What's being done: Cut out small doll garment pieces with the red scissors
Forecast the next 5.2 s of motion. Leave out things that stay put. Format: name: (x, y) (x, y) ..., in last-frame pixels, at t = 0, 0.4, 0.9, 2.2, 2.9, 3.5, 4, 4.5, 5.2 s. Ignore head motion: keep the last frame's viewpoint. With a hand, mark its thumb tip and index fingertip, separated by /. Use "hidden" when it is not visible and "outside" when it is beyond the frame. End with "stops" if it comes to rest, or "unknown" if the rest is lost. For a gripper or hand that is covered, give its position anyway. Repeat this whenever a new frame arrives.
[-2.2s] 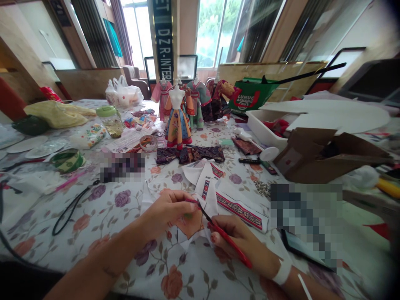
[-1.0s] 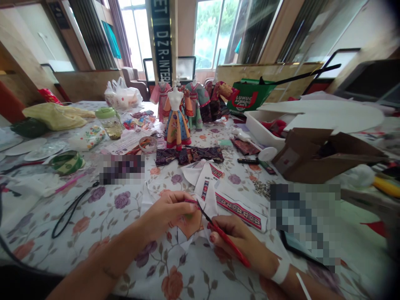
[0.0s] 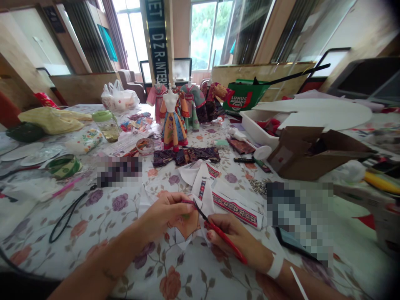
red scissors: (217, 230) (218, 231) (217, 231) (227, 208) (225, 208) (239, 193) (218, 209) (225, 208) (221, 208)
orange doll garment piece with pink trim: (187, 220) (186, 221) (186, 220) (169, 190) (168, 188) (158, 180) stops
white fabric offcut: hidden hidden hidden (173, 225) (173, 225) (183, 225) (162, 210) (154, 224) hidden
left hand: (195, 206)/(193, 207) (194, 206)/(192, 207) (194, 206)/(193, 207) (170, 179)/(169, 175) (167, 173)/(162, 166) (193, 207)/(193, 196) (178, 178)/(174, 180) (171, 213)/(176, 206) (177, 200)/(181, 200)
right hand: (205, 232)/(215, 241) (204, 237)/(215, 241) (204, 230)/(215, 242) (212, 200)/(221, 220) (212, 201)/(225, 213) (222, 194)/(229, 198) (220, 214)/(222, 213) (219, 207)/(221, 206) (212, 205)/(217, 206)

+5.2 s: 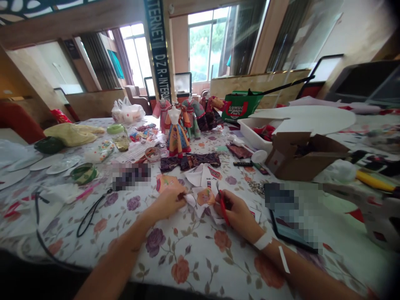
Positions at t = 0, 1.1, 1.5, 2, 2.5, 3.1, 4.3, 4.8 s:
red scissors: (223, 206) (223, 207) (221, 209) (220, 211) (236, 195) (225, 216) (230, 187) (216, 213)
left hand: (183, 200)/(187, 200) (196, 189)/(199, 181) (198, 193)/(200, 195) (192, 190)/(190, 183) (209, 220)/(210, 220) (194, 190)/(195, 186) (187, 187)/(186, 187) (194, 199)/(197, 194)
right hand: (214, 203)/(219, 204) (218, 207)/(218, 205) (218, 209)/(217, 208) (217, 210)/(218, 211) (222, 190)/(227, 191) (214, 214)/(216, 214) (231, 191)/(229, 188) (208, 216)/(212, 211)

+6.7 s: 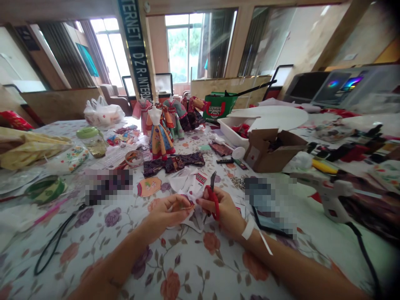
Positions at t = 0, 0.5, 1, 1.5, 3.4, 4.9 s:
red scissors: (214, 197) (213, 199) (210, 203) (209, 211) (211, 201) (220, 190)
white fabric sheet printed with garment patterns: (191, 202) (191, 201) (189, 197) (185, 192) hidden (197, 198)
left hand: (189, 212)/(190, 207) (186, 204)/(190, 203) (179, 200)/(181, 191) (175, 195)/(175, 178) unknown
right hand: (196, 199)/(208, 201) (196, 200)/(207, 203) (197, 205)/(199, 209) (197, 217)/(206, 218) (196, 207)/(205, 206) (203, 190)/(211, 194)

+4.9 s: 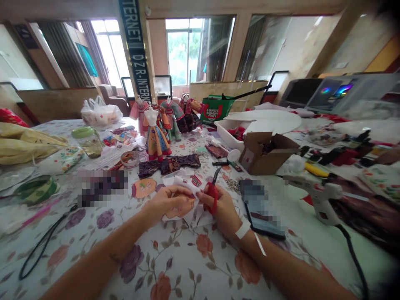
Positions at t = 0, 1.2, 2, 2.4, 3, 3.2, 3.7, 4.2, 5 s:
red scissors: (213, 192) (211, 196) (210, 226) (210, 226) (209, 227) stops
left hand: (188, 199)/(191, 195) (183, 205)/(186, 203) (178, 206)/(183, 195) stops
right hand: (197, 192)/(205, 195) (196, 196)/(201, 200) (201, 232)/(215, 229) (201, 231)/(216, 228) (200, 231)/(214, 229) (199, 232)/(214, 230) (195, 234)/(213, 231) (195, 233)/(213, 234) (195, 233)/(211, 235)

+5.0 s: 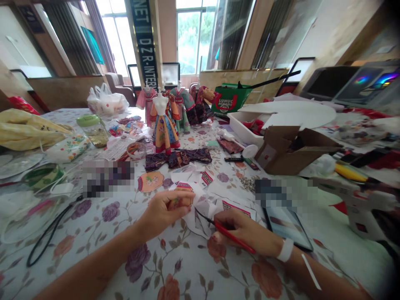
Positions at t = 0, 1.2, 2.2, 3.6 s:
red scissors: (223, 231) (222, 232) (224, 230) (224, 218)
white fabric sheet printed with garment patterns: (202, 203) (203, 204) (201, 202) (191, 194)
left hand: (189, 209)/(195, 196) (192, 212)/(196, 199) (185, 211)/(196, 200) (172, 181)/(175, 170)
right hand: (209, 239)/(227, 242) (208, 236)/(228, 236) (210, 239)/(230, 241) (208, 226)/(226, 228)

